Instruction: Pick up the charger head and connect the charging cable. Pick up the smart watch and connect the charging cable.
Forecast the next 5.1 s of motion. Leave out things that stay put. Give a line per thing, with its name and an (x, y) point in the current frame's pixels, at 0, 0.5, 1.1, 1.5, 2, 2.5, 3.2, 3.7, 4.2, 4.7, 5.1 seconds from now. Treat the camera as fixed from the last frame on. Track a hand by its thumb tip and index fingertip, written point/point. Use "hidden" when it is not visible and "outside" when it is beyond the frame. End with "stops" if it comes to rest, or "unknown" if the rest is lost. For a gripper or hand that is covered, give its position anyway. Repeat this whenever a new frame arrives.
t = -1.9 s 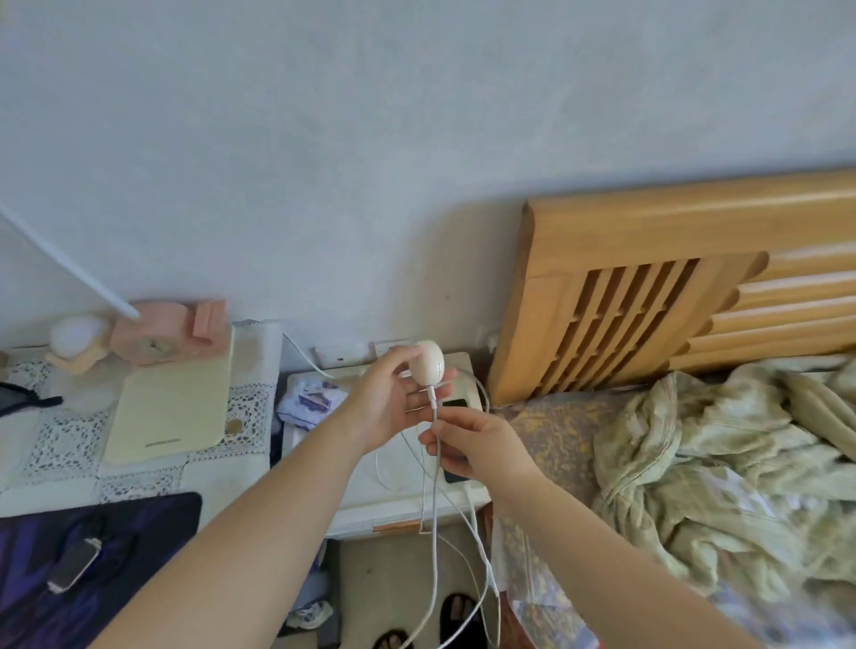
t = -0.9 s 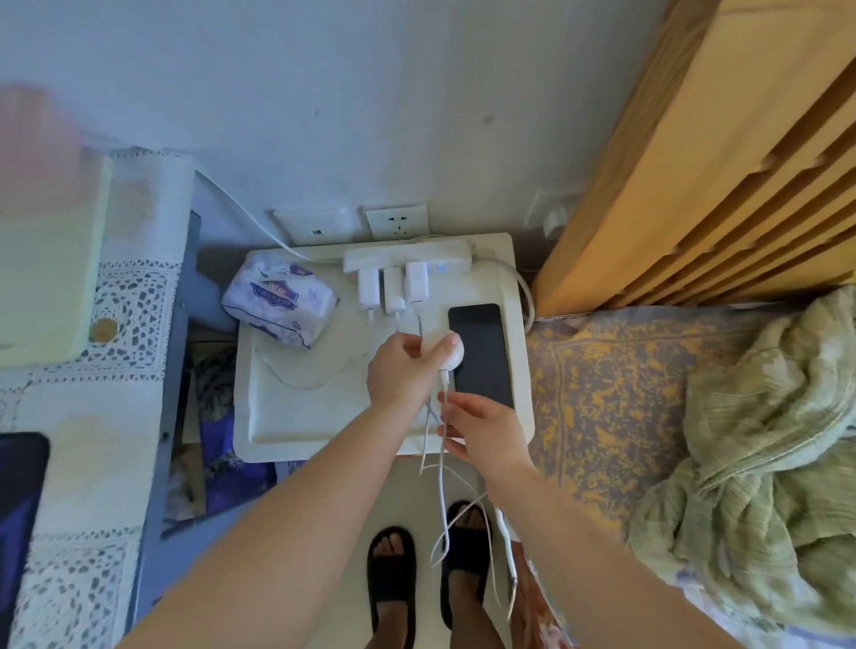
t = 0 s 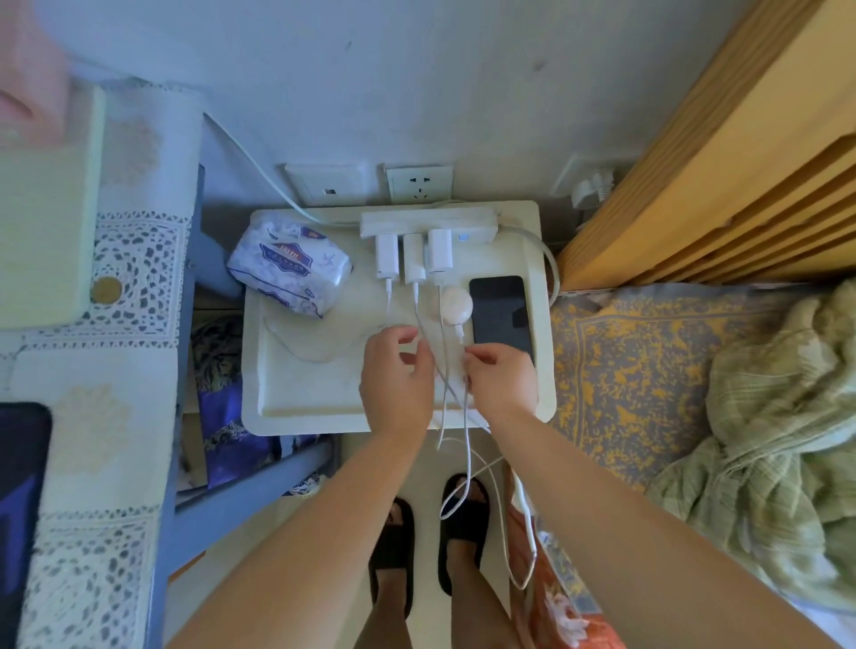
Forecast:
white charging cable: (467, 435) (438, 497) stops
thin white watch charging cable: (318, 360) (318, 360) (320, 385) (246, 464) hidden hidden hidden hidden hidden hidden hidden
black smart watch: outside outside outside outside outside outside outside outside (176, 210) (297, 168) (322, 215)
left hand: (421, 340)/(415, 329) (361, 347)/(348, 313) (362, 374)/(365, 373) (361, 323)/(369, 322) (300, 314)/(314, 305) outside outside outside (97, 201)/(161, 203) (251, 144)/(301, 157) (254, 236)/(327, 209)
right hand: (471, 351)/(464, 346) (417, 359)/(408, 345) (423, 373)/(396, 335) (353, 433)/(367, 345) (145, 616)/(9, 525) outside outside outside (296, 257)/(273, 258) (355, 181)/(334, 209) (362, 236)/(277, 309)

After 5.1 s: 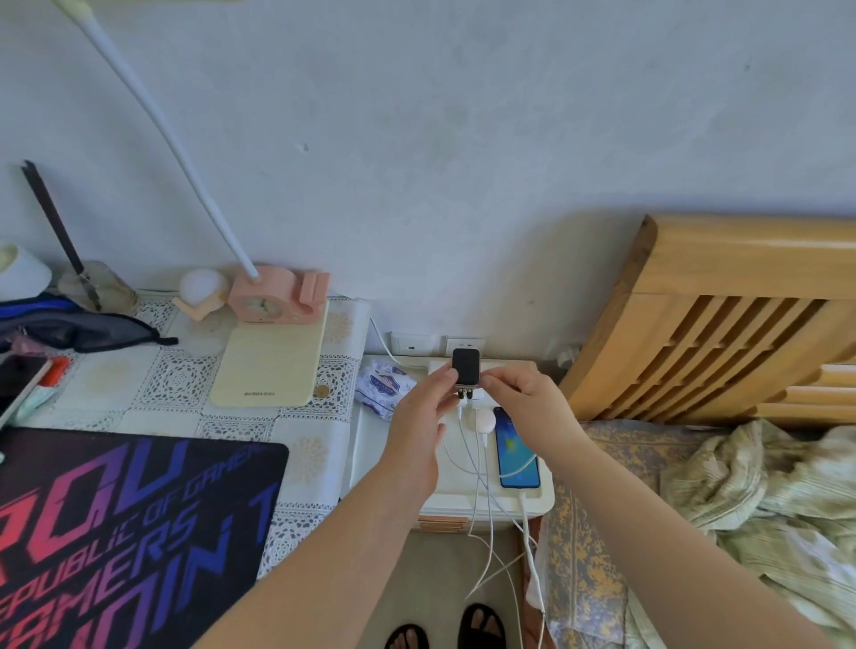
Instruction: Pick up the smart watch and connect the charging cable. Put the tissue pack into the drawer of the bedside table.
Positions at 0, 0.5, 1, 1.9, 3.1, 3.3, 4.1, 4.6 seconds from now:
thin white watch charging cable: (479, 471) (460, 476) (455, 483) (456, 487) (470, 494) stops
black smart watch: (465, 367) (447, 405) (426, 433) (423, 427) stops
white and purple tissue pack: (384, 388) (384, 388) (384, 388) (384, 388) (385, 386) (387, 385) (432, 477) (462, 554)
left hand: (453, 371)/(466, 365) (438, 412)/(441, 401) (415, 442)/(424, 435) (413, 431)/(414, 425) (380, 408)/(386, 412) (383, 407)/(382, 405) (420, 504)/(424, 497) (413, 552)/(419, 553)
right hand: (482, 373)/(470, 386) (442, 427)/(446, 383) (425, 449)/(426, 414) (424, 438)/(426, 411) (432, 434)/(435, 418) (440, 431)/(442, 418) (460, 474)/(452, 470) (485, 568)/(483, 548)

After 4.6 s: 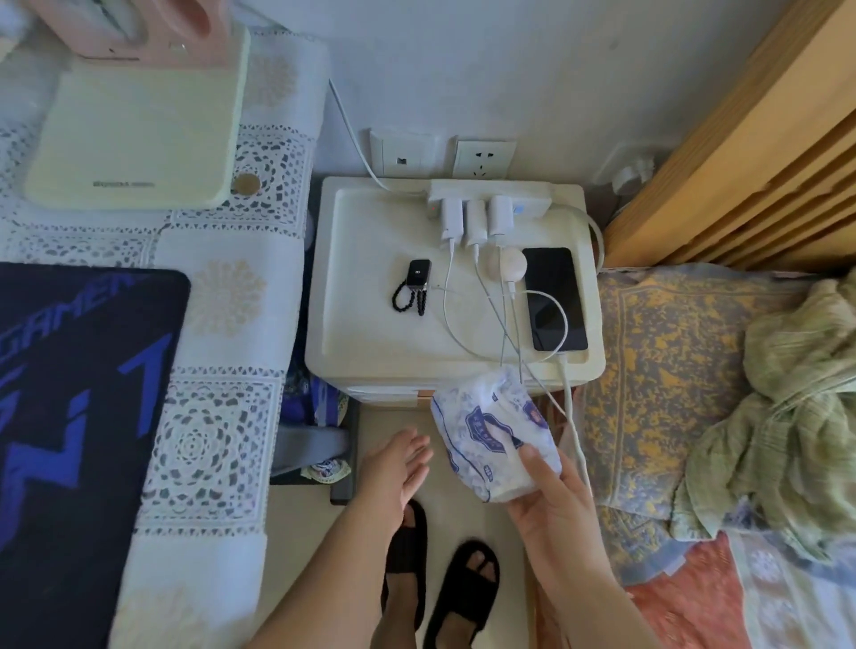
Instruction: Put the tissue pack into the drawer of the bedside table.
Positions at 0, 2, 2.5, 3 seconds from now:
white and purple tissue pack: (494, 436) (381, 420) (383, 398) hidden
white bedside table drawer: (431, 395) hidden hidden (457, 399)
right hand: (525, 452)/(518, 428) (395, 426)/(409, 428) (398, 451)/(427, 408) (431, 490)/(447, 433)

